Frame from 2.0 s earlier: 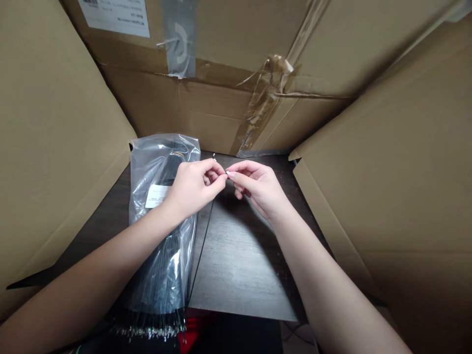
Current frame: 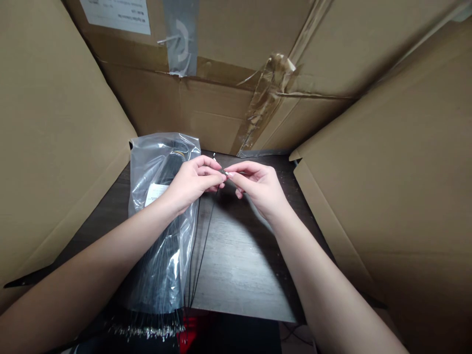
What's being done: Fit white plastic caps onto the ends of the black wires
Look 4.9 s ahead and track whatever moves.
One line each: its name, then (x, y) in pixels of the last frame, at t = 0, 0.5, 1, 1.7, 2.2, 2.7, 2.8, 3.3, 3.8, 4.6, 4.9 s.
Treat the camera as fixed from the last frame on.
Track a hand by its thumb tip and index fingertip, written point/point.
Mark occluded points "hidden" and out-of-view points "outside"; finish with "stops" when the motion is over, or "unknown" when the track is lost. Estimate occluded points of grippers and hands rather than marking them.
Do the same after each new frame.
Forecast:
left hand: (229, 179)/(219, 170) (225, 179)/(217, 164) (227, 178)/(217, 164) (233, 180)/(217, 166) (227, 178)/(220, 166) (225, 181)/(220, 168) (224, 181)/(219, 168) (225, 181)/(220, 170) (227, 178)/(221, 169) (229, 174)/(225, 176) (227, 178)/(224, 179)

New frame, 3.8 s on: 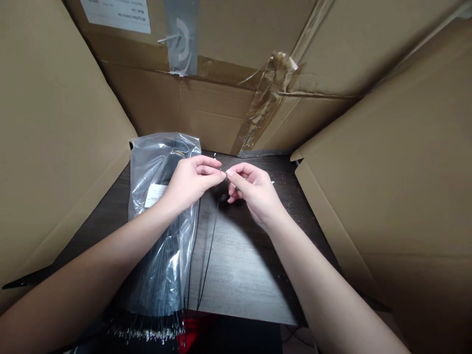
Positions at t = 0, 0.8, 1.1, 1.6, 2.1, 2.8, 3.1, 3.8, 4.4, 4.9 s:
thin black wire: (212, 241) (212, 242) (212, 241) (212, 241) (223, 241) (258, 247) (254, 247) (233, 247) (208, 242) (211, 242)
left hand: (227, 178)/(222, 169) (229, 175)/(225, 176) (227, 178)/(225, 179) (228, 175)/(226, 178) (224, 179)/(224, 181) (224, 182)/(224, 184) (224, 182)/(224, 185) (228, 175)/(226, 181) stops

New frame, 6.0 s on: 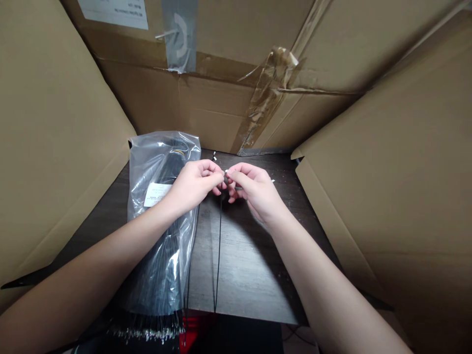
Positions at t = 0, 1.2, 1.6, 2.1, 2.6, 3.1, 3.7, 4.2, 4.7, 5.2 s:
thin black wire: (220, 241) (214, 241) (203, 241) (204, 241) (202, 241) (203, 242) (203, 242) (215, 243) stops
left hand: (223, 177)/(224, 180) (221, 180)/(223, 181) (223, 180)/(224, 181) (227, 176)/(225, 180) (223, 178)/(224, 181) (227, 175)/(225, 180) (230, 175)/(225, 181) (237, 178)/(229, 184) (238, 185)/(232, 182) (235, 186)/(229, 179)
right hand: (225, 173)/(228, 178) (224, 173)/(229, 179) (224, 174)/(229, 179) (223, 171)/(230, 177) (225, 171)/(232, 177) (224, 170)/(232, 177) (229, 168)/(226, 169) (229, 171)/(226, 173) (233, 169)/(228, 171) (233, 167)/(228, 168)

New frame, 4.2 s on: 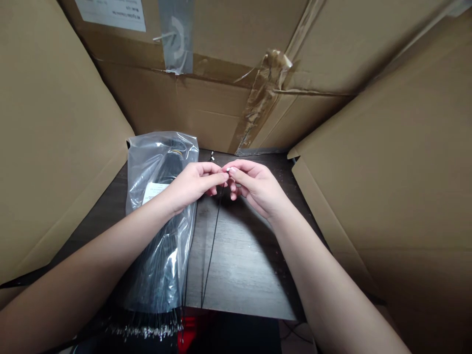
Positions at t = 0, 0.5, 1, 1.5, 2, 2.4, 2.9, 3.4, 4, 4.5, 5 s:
thin black wire: (213, 241) (211, 241) (210, 240) (213, 240) (209, 238) (210, 241) (205, 242) (208, 242) (222, 240) (228, 241) (208, 241)
small white plastic cap: (229, 171) (232, 168) (231, 166) (227, 168) (226, 169) (228, 167) (229, 168) (221, 166) (208, 153) (207, 148) (223, 156)
left hand: (234, 177)/(226, 184) (236, 184)/(229, 182) (232, 185)/(227, 179) (233, 178)/(225, 179) (229, 174)/(224, 180) (228, 180)/(227, 182) (227, 182)/(226, 182) (228, 173)/(220, 175) (213, 157)/(209, 163) (189, 142)/(190, 139) (155, 128)/(158, 123)
right hand: (227, 170)/(224, 172) (230, 168)/(225, 170) (230, 166)/(226, 168) (226, 169)/(222, 168) (224, 170)/(220, 169) (227, 166)/(223, 166) (228, 166)/(225, 164) (223, 170)/(218, 166) (204, 191)/(206, 196) (206, 185)/(213, 192) (210, 181)/(219, 176)

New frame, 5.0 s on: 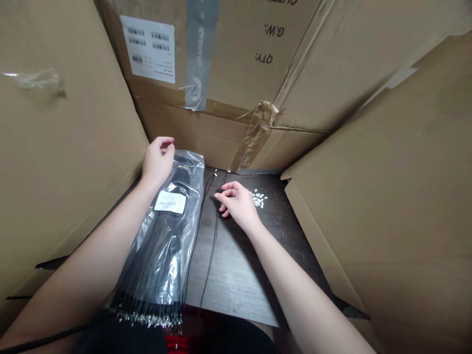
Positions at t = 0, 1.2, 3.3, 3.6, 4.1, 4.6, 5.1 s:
thin black wire: hidden hidden (259, 272) (229, 254) (222, 249) (252, 235) (243, 267)
small white plastic cap: hidden hidden hidden (245, 192) (240, 190) (234, 188) (227, 187)
left hand: (173, 147)/(175, 143) (175, 316)/(178, 329) (284, 190)/(268, 187) (221, 174)/(219, 175) (210, 163)/(206, 163) (200, 160)/(198, 161) (225, 187)/(224, 184)
right hand: (214, 193)/(222, 190) (210, 199)/(213, 204) unknown

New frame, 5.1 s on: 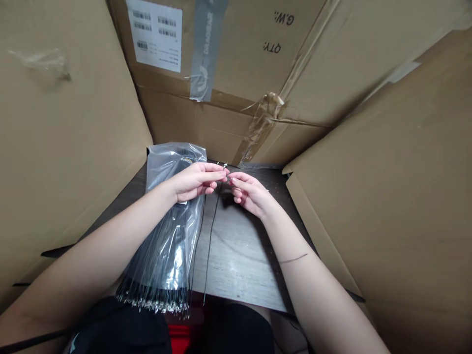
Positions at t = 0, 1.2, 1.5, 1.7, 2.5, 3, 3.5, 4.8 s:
thin black wire: (247, 255) (213, 242) stops
left hand: (229, 177)/(228, 174) (226, 186)/(227, 185) (226, 185)/(227, 184) (228, 185)/(227, 185) (226, 181)/(226, 184) (228, 183)/(229, 186) stops

